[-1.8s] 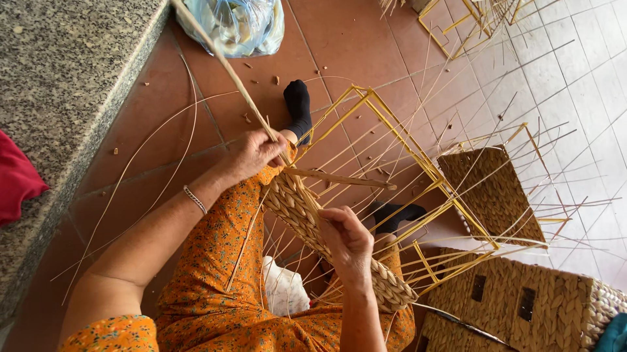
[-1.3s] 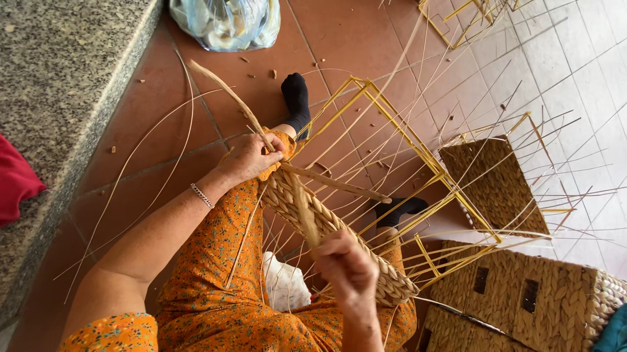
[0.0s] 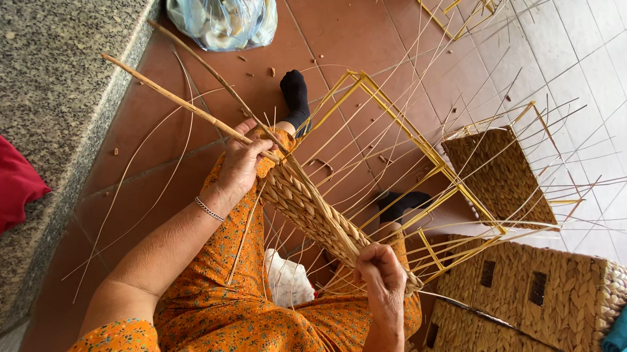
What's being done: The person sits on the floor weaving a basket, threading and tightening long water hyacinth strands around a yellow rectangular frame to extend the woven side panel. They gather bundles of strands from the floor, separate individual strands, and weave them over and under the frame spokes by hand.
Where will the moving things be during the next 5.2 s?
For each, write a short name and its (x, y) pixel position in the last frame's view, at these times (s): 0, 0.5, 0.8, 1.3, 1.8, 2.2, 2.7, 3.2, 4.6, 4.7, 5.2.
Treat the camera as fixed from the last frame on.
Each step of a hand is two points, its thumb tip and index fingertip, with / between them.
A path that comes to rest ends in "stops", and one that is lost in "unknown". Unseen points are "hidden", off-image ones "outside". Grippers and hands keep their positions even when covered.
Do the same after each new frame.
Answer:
yellow basket frame with woven panel: (333, 223) (336, 225) (336, 226) (342, 230) stops
long pale water hyacinth strand: (178, 101) (200, 119) (321, 231) hidden hidden hidden hidden hidden hidden hidden hidden
tan water hyacinth strand: (223, 85) (214, 130) (305, 234) hidden hidden hidden hidden hidden hidden hidden hidden
left hand: (268, 138)/(262, 123) (280, 163)/(276, 160) (284, 171)/(291, 168) (292, 164)/(286, 150) (294, 171)/(304, 165) (294, 168)/(294, 166) (301, 167)/(300, 168) (294, 184)/(313, 173) (301, 177)/(297, 171) (304, 173)/(300, 166) (300, 180)/(311, 178)
right hand: (363, 260)/(361, 258) (363, 272)/(361, 268) (356, 237)/(358, 230) (303, 175)/(314, 155) (308, 176)/(311, 165) (306, 186)/(314, 192) (295, 219)/(310, 212) (332, 202)/(333, 196) (308, 185)/(321, 195) (305, 190)/(317, 200) (292, 225)/(300, 215)

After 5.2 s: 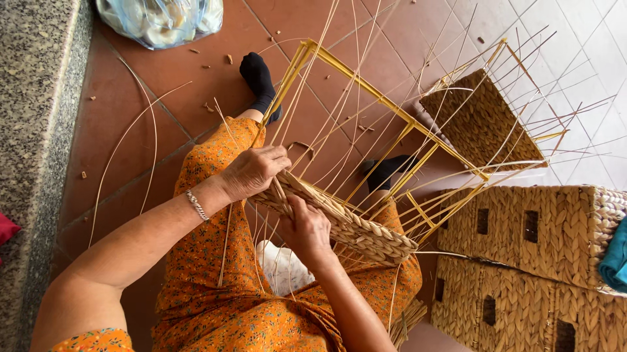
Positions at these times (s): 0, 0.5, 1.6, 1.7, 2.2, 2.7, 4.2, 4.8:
left hand: (279, 166)/(289, 162) (284, 167)/(284, 158) (283, 176)/(282, 169) (284, 175)/(281, 167) (292, 161)/(304, 147) (296, 175)/(296, 173) (302, 172)/(298, 166) (294, 189)/(308, 183)
right hand: (280, 212)/(287, 201) (301, 172)/(305, 157) (304, 176)/(311, 177) (302, 177)/(312, 182) (298, 207)/(313, 196) (330, 186)/(334, 180) (312, 199)/(323, 209) (318, 220)/(323, 210)

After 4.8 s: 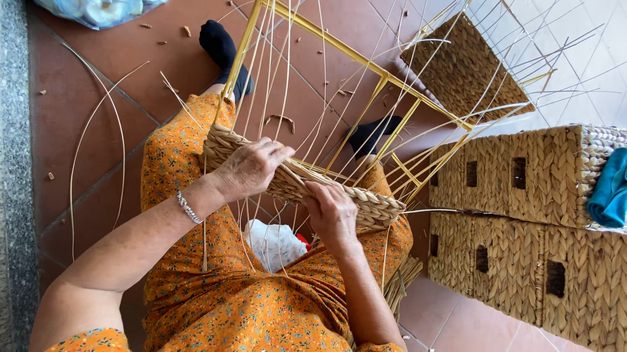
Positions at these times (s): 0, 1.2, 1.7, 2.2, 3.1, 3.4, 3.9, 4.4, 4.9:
yellow basket frame with woven panel: (304, 181) (303, 177) (299, 179) (266, 179) (267, 175) (294, 179) (300, 177) stops
long tapered water hyacinth strand: hidden hidden hidden hidden hidden (428, 232) (373, 222) (373, 217) (379, 222)
left hand: (275, 163)/(288, 155) (295, 160)/(294, 151) (285, 145)/(280, 143) (249, 148)/(250, 145) (241, 142)/(241, 141) (263, 153)/(264, 149) (271, 164)/(271, 162) (273, 162)/(272, 161) (282, 140)/(294, 127)
right hand: (303, 192)/(307, 182) (306, 159)/(310, 150) (300, 169)/(313, 176) (426, 251)/(422, 255) (373, 286)/(382, 276) (425, 248)/(434, 246) (302, 166)/(312, 167) (285, 160)/(302, 167) (305, 191)/(314, 179)

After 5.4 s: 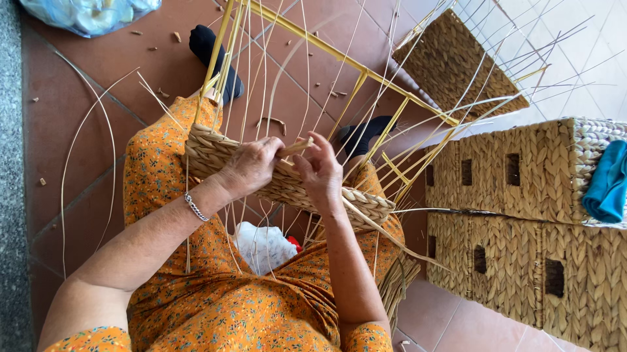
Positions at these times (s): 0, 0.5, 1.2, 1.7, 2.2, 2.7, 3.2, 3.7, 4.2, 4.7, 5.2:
long tapered water hyacinth strand: (367, 220) (366, 221) (368, 235) (366, 230) (368, 220) (379, 131) (373, 131) (441, 185) (375, 205) stops
left hand: (277, 155)/(280, 150) (278, 157)/(287, 152) (283, 158)/(278, 152) (286, 154)/(291, 152) (278, 172)/(288, 167) (294, 157)/(289, 151) (291, 156)/(293, 147) (306, 167)/(299, 164) (290, 172)/(290, 162) (288, 171)/(284, 165) (298, 150)/(300, 143)
right hand: (297, 156)/(313, 131) (284, 159)/(287, 155) (292, 171)/(307, 179) (303, 198)/(313, 187) (320, 188)/(321, 181) (308, 170)/(315, 151) (306, 168)/(304, 163) (321, 161)/(321, 149) (302, 167)/(316, 173) (301, 169)/(314, 176) (310, 189)/(319, 177)

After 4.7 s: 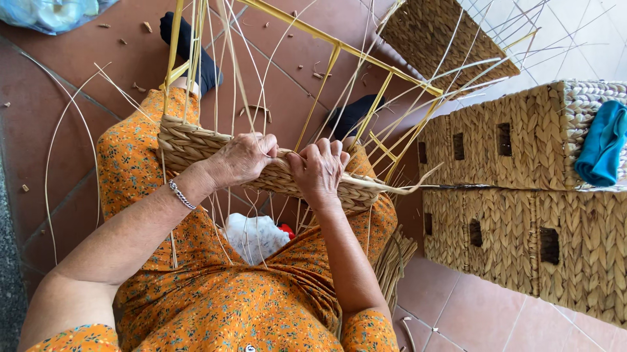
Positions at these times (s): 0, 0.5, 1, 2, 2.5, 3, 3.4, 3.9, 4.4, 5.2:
yellow basket frame with woven panel: (269, 164) (270, 165) (269, 163) (267, 165) (257, 173) (254, 170) (252, 168) (256, 165) (260, 163) (263, 163)
long tapered water hyacinth strand: (367, 184) (365, 186) (365, 193) (358, 209) (331, 200) (331, 200) (330, 200) (335, 197) (326, 227) hidden
thick water hyacinth strand: hidden hidden hidden hidden hidden hidden (395, 269) (399, 226) (375, 205) (364, 216)
left hand: (275, 159)/(271, 152) (284, 136)/(285, 128) (284, 149)/(284, 146) (244, 137)/(251, 128) (243, 148)/(256, 135) unknown
right hand: (288, 155)/(302, 162) (299, 174)/(307, 162) (298, 153)/(303, 152) (312, 173)/(310, 164) (412, 252)/(413, 250) (361, 248)/(370, 250) (398, 254)/(404, 255) (355, 190)/(358, 184) (309, 167)/(310, 164) (295, 191)/(308, 168)

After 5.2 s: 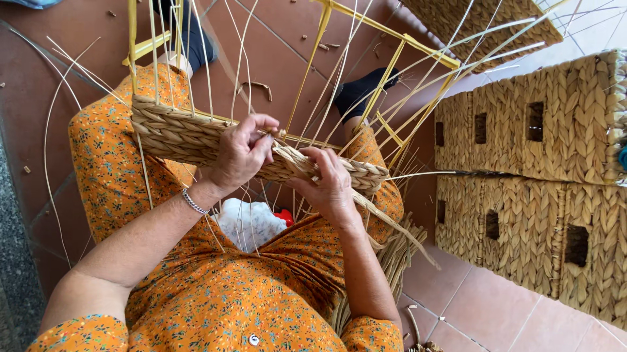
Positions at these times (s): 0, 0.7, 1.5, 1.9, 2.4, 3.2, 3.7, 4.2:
thick water hyacinth strand: (367, 205) (366, 181) (356, 168) (363, 173) (363, 192) (362, 191) (367, 170) (364, 190)
left hand: (270, 138)/(275, 127) (272, 123)/(279, 115) (273, 127)/(278, 123) (272, 128)/(276, 125) (272, 128)/(266, 122) (265, 120)/(268, 119) (269, 131)/(271, 119) (268, 125)/(272, 130)
right hand: (294, 176)/(307, 152) (304, 142)/(314, 142) (308, 137)/(304, 121) (296, 124)/(297, 117) (303, 153)/(298, 143) (282, 150)/(278, 133) (266, 153)/(270, 116) (279, 134)/(303, 99)

